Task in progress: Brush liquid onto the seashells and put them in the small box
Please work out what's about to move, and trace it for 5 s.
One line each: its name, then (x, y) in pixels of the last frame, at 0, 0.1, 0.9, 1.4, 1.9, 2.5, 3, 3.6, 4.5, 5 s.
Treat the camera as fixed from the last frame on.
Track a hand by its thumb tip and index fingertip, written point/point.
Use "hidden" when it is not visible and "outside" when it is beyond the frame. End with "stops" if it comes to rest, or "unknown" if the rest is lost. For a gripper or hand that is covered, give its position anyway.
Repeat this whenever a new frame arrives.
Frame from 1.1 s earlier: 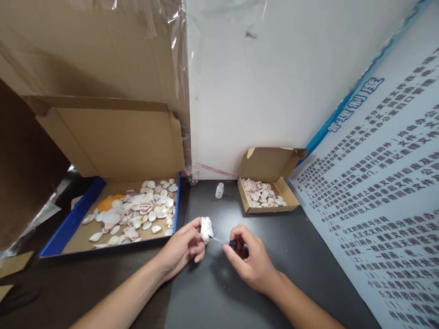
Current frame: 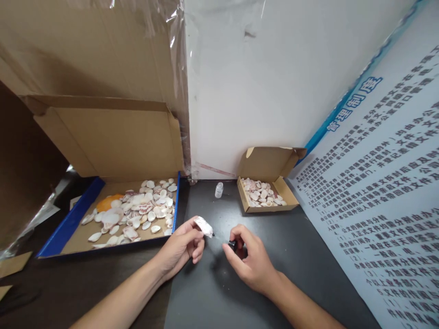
left hand: (208, 233)/(201, 231) (207, 233)/(202, 231) (258, 190)/(260, 194) (275, 183)/(275, 188) (275, 193)/(279, 192) (272, 206)/(276, 203) (274, 204)/(284, 206) (269, 192)/(273, 193) (271, 198)/(275, 197) (270, 189)/(271, 188)
right hand: (226, 248)/(232, 247) (224, 250)/(230, 247) (226, 247)/(229, 244) (227, 245)/(231, 242) (229, 242)/(232, 238) stops

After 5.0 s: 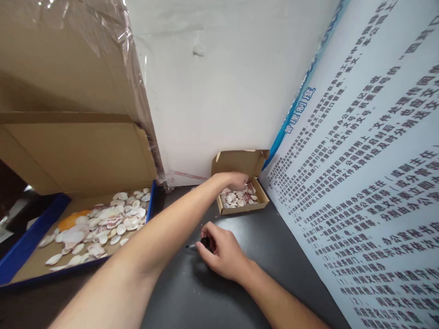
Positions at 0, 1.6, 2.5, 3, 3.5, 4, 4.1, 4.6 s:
small white seashell: hidden hidden hidden hidden hidden (182, 221) (178, 227) (180, 238)
small black-handled cap brush: (204, 242) (204, 242) (202, 244) (202, 244) (201, 245) (211, 230) (212, 229) (205, 236)
right hand: (199, 246)/(202, 242) (199, 247)/(202, 243) (199, 247)/(200, 244) (199, 248)/(200, 244) (198, 248)/(200, 245) (208, 231)/(205, 233) (211, 230)/(207, 231) (200, 242)/(198, 240)

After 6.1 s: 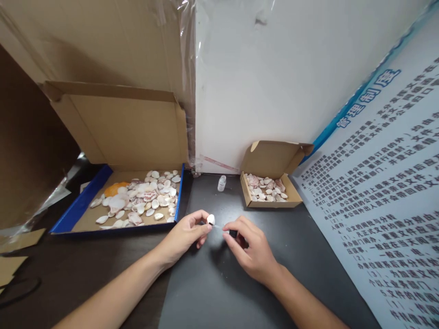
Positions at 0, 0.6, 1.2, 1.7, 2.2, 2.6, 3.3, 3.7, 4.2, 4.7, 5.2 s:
small black-handled cap brush: (228, 231) (229, 230) (235, 225) (236, 223) (235, 226) (235, 226) (233, 232) (237, 226) (236, 225) stops

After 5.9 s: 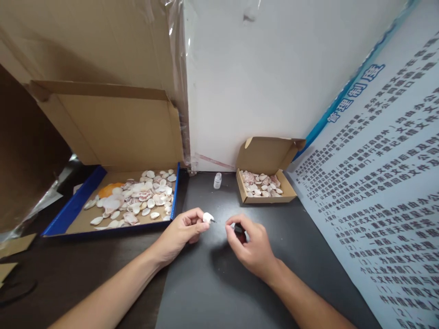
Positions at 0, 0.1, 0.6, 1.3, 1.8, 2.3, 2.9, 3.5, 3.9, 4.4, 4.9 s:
right hand: (228, 225)/(226, 228) (228, 226)/(227, 228) (228, 225)/(226, 227) (227, 224)/(224, 225) (228, 222)/(225, 222) (227, 223)/(224, 224) (225, 227)/(223, 231) (225, 224)/(224, 227) (224, 226)/(228, 235) (225, 228)/(233, 240) (224, 228)/(233, 239)

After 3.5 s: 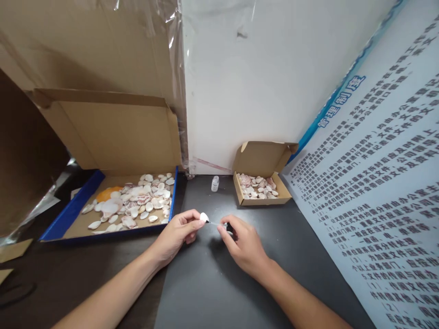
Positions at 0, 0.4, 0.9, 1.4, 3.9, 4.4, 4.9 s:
small white seashell: (204, 218) (204, 217) (205, 218) (206, 219) (219, 220) stops
small black-handled cap brush: (224, 226) (224, 228) (228, 230) (228, 230) (232, 219) stops
right hand: (222, 227)/(220, 229) (221, 228)/(224, 237) (222, 231)/(229, 242) (221, 230)/(230, 242) (219, 221)/(227, 228) stops

